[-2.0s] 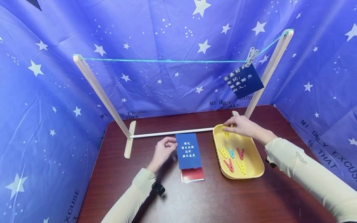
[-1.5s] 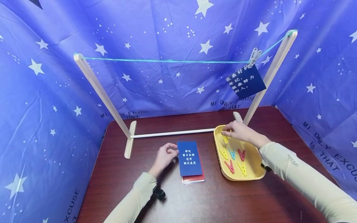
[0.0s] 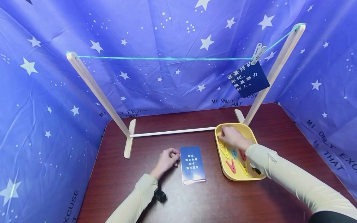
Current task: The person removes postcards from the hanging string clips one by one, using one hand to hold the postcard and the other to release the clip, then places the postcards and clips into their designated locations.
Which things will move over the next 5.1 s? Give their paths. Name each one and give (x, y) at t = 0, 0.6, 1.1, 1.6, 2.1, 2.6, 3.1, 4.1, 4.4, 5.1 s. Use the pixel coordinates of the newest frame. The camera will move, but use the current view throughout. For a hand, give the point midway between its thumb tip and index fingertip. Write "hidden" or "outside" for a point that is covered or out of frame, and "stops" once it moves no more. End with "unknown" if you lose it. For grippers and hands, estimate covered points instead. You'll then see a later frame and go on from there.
left hand: (184, 156) (182, 154) (182, 153) (186, 151) (193, 147) (199, 140) (206, 134) (222, 111) (228, 98) (239, 79)
right hand: (226, 137) (226, 137) (228, 137) (232, 138) (238, 136) (241, 122) (246, 98) (270, 43) (266, 43) (264, 44)

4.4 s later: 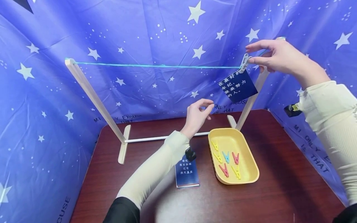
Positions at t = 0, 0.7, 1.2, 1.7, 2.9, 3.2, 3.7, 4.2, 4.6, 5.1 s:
blue postcard with large text: (238, 86) (238, 86) (241, 88) (241, 88) (228, 94) (225, 96) (217, 100) (212, 109) (206, 117) (199, 126)
white-gray clothespin: (244, 63) (244, 63) (245, 63) (244, 64) (248, 52) (245, 57) (240, 78) (237, 95) (233, 105) (230, 116)
left hand: (219, 103) (229, 86) (231, 87) (231, 87) (220, 93) (216, 95) (209, 97) (203, 102) (197, 107) (191, 115)
right hand: (252, 54) (250, 54) (250, 55) (254, 55) (263, 43) (259, 48) (251, 69) (245, 87) (240, 99) (235, 110)

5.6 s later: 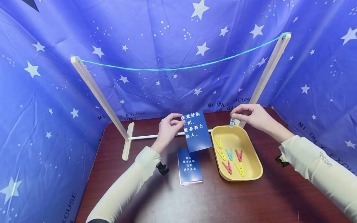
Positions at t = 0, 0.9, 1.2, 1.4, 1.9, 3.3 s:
blue postcard with large text: (196, 131) (190, 150) (190, 156) (190, 161) (190, 164) (190, 164)
white-gray clothespin: (232, 121) (228, 131) (227, 134) (228, 136) (228, 141) (227, 142)
left hand: (189, 119) (184, 138) (184, 144) (184, 148) (184, 152) (183, 151)
right hand: (237, 115) (232, 125) (231, 129) (232, 131) (233, 135) (231, 137)

